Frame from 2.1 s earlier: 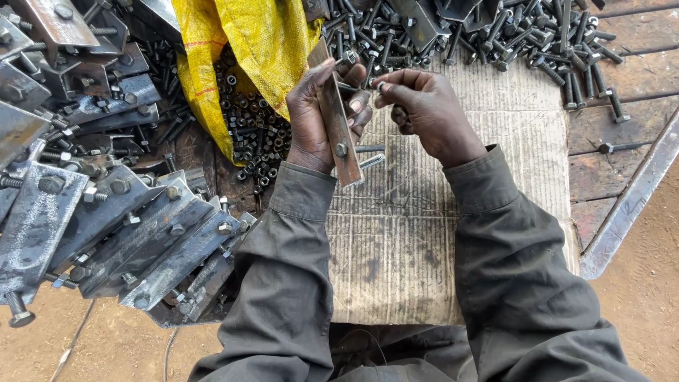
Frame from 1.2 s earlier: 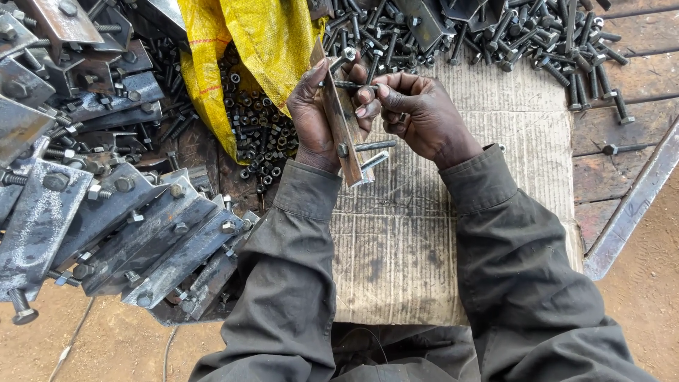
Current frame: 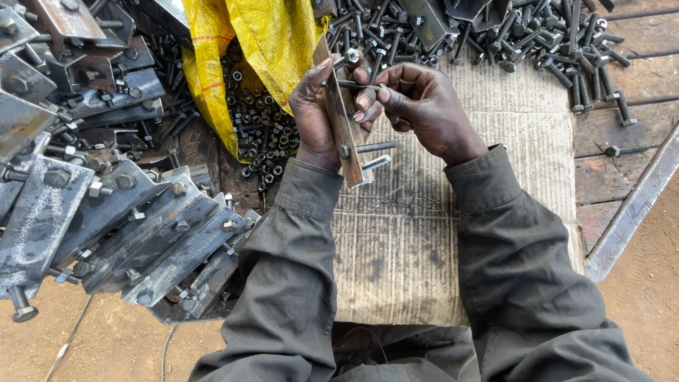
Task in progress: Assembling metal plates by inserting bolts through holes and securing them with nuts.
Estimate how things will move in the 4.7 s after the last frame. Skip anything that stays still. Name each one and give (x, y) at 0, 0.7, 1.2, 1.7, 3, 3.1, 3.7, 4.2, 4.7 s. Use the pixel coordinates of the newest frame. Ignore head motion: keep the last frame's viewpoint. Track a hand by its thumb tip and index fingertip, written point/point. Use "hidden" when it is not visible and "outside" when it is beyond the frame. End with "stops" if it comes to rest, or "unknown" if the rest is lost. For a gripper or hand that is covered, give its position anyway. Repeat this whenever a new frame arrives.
steel angle bracket with bolts: (339, 111) (341, 112) (330, 110) (338, 111) (336, 113) (340, 112) (389, 70) (356, 60) (349, 61)
left hand: (329, 62)/(358, 62) (332, 64)/(364, 61) (317, 60)/(348, 61) (323, 63)/(353, 64) (323, 66)/(350, 70) (323, 64)/(351, 76) (366, 59)/(359, 50) (366, 70)/(365, 65) (334, 56)/(356, 53)
right hand: (379, 91)/(380, 92) (384, 79)/(386, 108) (392, 70)/(378, 107) (395, 69)/(381, 96) (385, 76)/(381, 100) (386, 77)/(379, 98) (409, 73)/(407, 81) (425, 82)/(413, 65) (402, 82)/(387, 69)

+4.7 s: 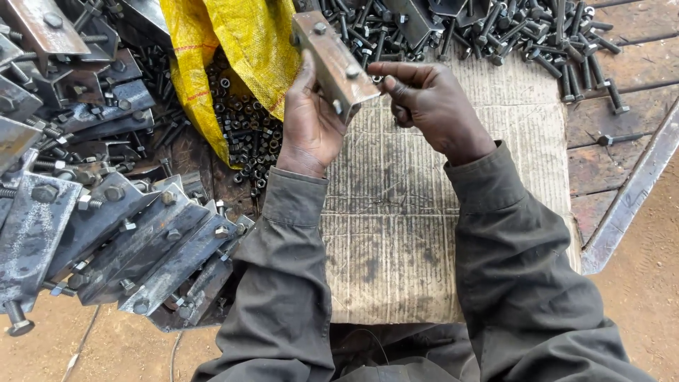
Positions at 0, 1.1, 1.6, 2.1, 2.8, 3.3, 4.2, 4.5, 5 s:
steel angle bracket with bolts: (333, 64) (315, 69) (303, 68) (305, 68) (319, 62) (322, 75) (317, 74) stops
small steel hex nut: hidden hidden (344, 106) (340, 108) (352, 113) (359, 115) (348, 113) (351, 115) (347, 111)
small steel hex nut: hidden hidden hidden hidden hidden (401, 72) (375, 84) stops
left hand: (317, 60)/(339, 56) (287, 66)/(311, 68) (273, 66)/(306, 67) (280, 64)/(305, 66) (337, 62)/(359, 79) (346, 102)/(355, 74) (336, 96)/(349, 69) (340, 98)/(354, 70) (338, 97)/(349, 66)
right hand: (386, 82)/(370, 70) (351, 88)/(371, 133) (354, 88)/(349, 102) (351, 91)/(344, 108) (346, 108)/(352, 111) (408, 69)/(394, 59) (367, 87)/(381, 76) (369, 79)/(374, 93) (372, 83)/(365, 80)

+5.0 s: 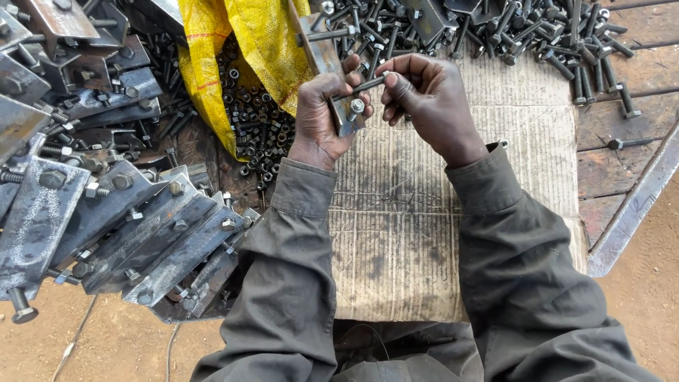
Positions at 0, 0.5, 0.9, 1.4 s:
small steel hex nut: (351, 31) (365, 29) (343, 23) (348, 25)
right hand: (386, 77)/(378, 73) (397, 60)/(396, 105) (402, 53)/(388, 78) (394, 60)/(384, 87)

